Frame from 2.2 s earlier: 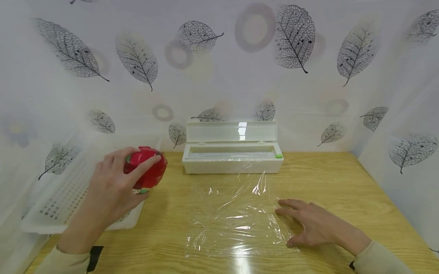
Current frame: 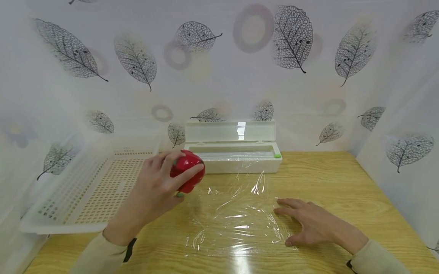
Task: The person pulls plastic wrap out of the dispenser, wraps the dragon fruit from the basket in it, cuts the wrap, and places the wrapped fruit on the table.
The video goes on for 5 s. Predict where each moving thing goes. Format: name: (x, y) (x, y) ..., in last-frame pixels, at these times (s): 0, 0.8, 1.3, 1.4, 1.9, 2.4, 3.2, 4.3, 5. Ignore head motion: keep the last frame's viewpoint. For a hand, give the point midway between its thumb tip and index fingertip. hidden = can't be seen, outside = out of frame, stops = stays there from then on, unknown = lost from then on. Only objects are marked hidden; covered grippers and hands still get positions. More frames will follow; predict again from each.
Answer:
red dragon fruit with green tips: (184, 172) (200, 180) (210, 186) (212, 187) (220, 188) (227, 188) (237, 187) (240, 188) (239, 190)
left hand: (194, 182) (207, 188) (220, 193) (222, 193) (232, 193) (238, 192) (249, 193) (253, 192) (240, 189)

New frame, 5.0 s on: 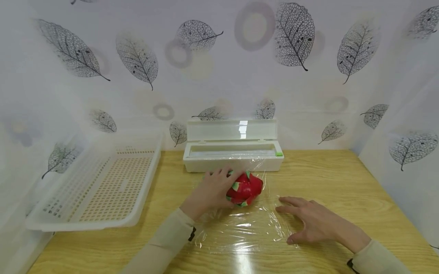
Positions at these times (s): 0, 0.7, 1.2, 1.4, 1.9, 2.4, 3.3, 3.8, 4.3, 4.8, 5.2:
clear plastic wrap sheet: (240, 213) (240, 213) (240, 213) (240, 213) (240, 213) (241, 211) (242, 199) (242, 193) (241, 190) (242, 187) (242, 185)
left hand: (242, 188) (239, 188) (209, 229) (201, 249) (200, 247) (203, 228) (199, 212) (198, 196) (194, 195) (194, 181) (196, 172)
right hand: (280, 225) (280, 226) (281, 225) (280, 225) (283, 224) (296, 248) (296, 213) (297, 200) (297, 194) (298, 191) (297, 187)

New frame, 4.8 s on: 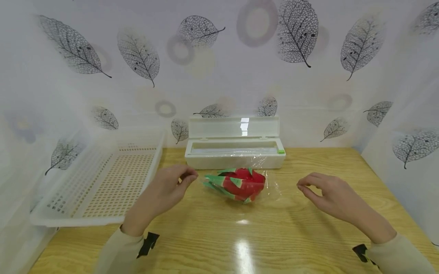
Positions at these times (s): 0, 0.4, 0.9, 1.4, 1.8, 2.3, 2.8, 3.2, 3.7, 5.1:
left hand: (195, 178) (198, 169) (199, 164) (205, 157) (206, 158) (209, 159) (217, 151) (221, 152) (211, 155) (223, 185)
right hand: (300, 188) (298, 185) (294, 181) (293, 177) (288, 172) (282, 169) (274, 161) (265, 159) (270, 168) (263, 187)

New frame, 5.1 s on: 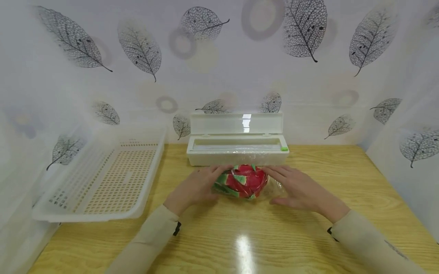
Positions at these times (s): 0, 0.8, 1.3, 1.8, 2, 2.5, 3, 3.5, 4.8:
red dragon fruit with green tips: (241, 182) (242, 181) (242, 183) (242, 183) (243, 181) (242, 177) (240, 176) (241, 176) (243, 172)
clear plastic wrap sheet: (244, 180) (245, 180) (244, 179) (245, 179) (246, 178) (245, 174) (244, 174) (244, 173) (246, 171)
left hand: (226, 183) (228, 177) (228, 176) (228, 176) (229, 175) (229, 170) (226, 170) (222, 170) (238, 174)
right hand: (267, 185) (260, 180) (260, 181) (261, 182) (260, 180) (258, 174) (260, 172) (265, 174) (259, 176)

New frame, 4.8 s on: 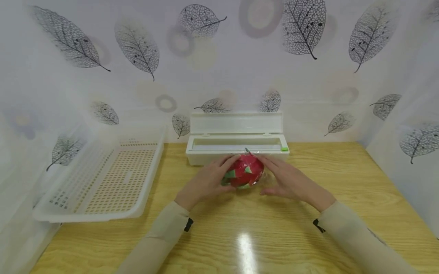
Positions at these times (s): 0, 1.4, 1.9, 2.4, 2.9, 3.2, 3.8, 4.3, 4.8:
clear plastic wrap sheet: (244, 171) (249, 171) (236, 172) (254, 177) stops
left hand: (238, 173) (260, 150) (282, 170) (276, 161) (277, 161) (278, 162) (276, 151) stops
right hand: (258, 174) (279, 167) (290, 154) (288, 150) (288, 150) (288, 150) (283, 151) stops

